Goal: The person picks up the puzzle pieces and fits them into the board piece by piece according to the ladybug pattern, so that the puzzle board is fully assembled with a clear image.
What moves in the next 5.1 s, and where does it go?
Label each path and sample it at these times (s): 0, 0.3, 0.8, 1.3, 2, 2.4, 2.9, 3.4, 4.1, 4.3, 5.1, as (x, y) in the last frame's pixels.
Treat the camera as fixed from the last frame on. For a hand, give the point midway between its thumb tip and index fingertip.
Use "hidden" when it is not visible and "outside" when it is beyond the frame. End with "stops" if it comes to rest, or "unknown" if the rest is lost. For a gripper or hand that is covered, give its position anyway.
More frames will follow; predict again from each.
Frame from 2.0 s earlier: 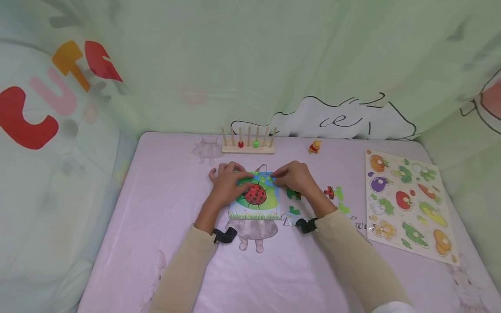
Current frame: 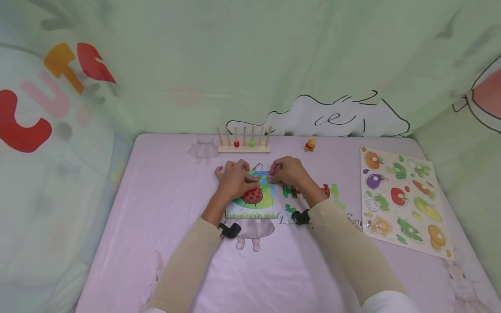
green puzzle piece with ladybug head: (289, 191) (289, 191) (289, 191) (289, 191) (290, 191) (289, 191) (290, 191) (285, 191) (268, 186) (258, 188) (241, 187)
left hand: (271, 181) (270, 181) (257, 182) (245, 187) stops
right hand: (281, 177) (282, 178) (281, 178) (282, 176) (304, 189) (306, 191) (306, 189) (302, 186) (282, 183) (275, 184) (261, 187)

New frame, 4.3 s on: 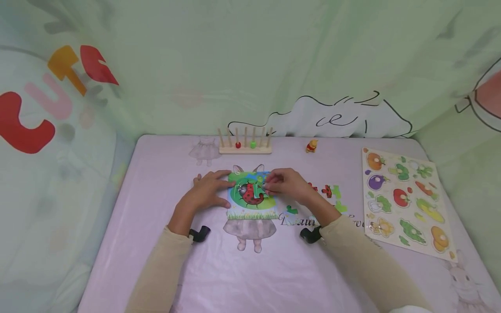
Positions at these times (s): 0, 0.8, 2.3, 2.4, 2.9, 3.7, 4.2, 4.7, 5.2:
green puzzle piece with ladybug head: (260, 189) (242, 188) stops
right hand: (277, 185) (262, 188) (258, 189) (258, 189) (257, 183) stops

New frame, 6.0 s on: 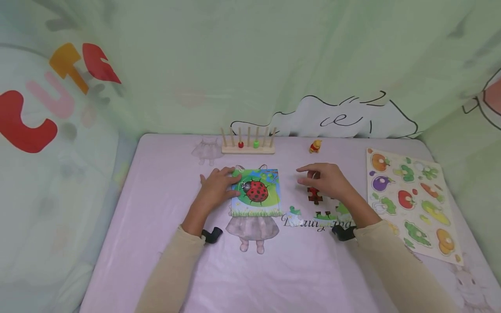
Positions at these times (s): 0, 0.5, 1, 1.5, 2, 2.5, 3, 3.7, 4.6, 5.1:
red black-spotted puzzle piece: (315, 194) (315, 194) (315, 193) (315, 192) (315, 192) (313, 192) (303, 192) (279, 191) (264, 190) (259, 190)
right hand: (309, 177) (324, 187) (328, 192) (328, 193) (328, 192) (327, 192) (316, 189) (291, 186) (281, 186) (276, 187)

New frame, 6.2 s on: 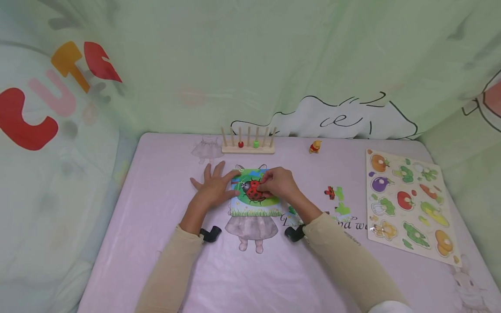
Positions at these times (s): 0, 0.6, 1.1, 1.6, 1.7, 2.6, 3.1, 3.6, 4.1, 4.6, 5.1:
right hand: (271, 187) (271, 187) (271, 187) (272, 184) (272, 185) (271, 184) (272, 183) (272, 183) (273, 182) (279, 182) (304, 177)

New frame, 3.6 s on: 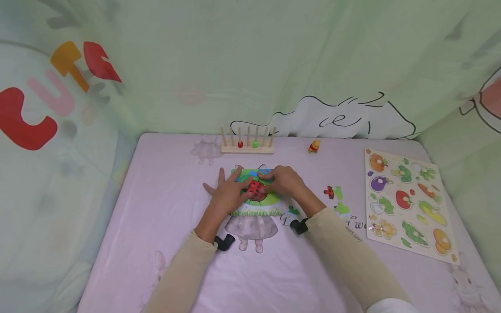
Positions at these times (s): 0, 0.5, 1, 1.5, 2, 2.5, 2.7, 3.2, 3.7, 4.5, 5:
red and light green puzzle piece: (333, 192) (333, 192) (333, 192) (333, 192) (333, 192) (333, 192) (333, 192) (334, 191) (333, 192) (333, 192) (323, 188)
right hand: (272, 183) (272, 182) (278, 182) (304, 176) (329, 179) (339, 185) (341, 187) (345, 190) (348, 191) (347, 189) (339, 184)

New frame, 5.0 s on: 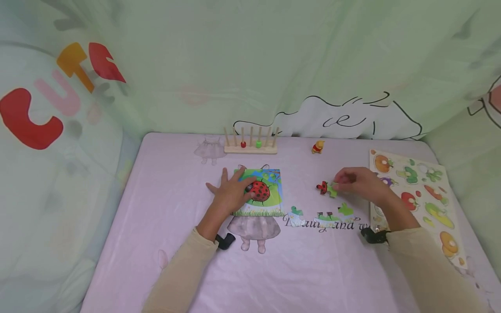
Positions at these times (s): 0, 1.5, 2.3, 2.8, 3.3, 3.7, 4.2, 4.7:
red and light green puzzle piece: (326, 189) (292, 187) (282, 191) (277, 192) (271, 191) stops
right hand: (343, 185) (309, 183) (299, 186) (294, 186) (288, 186) stops

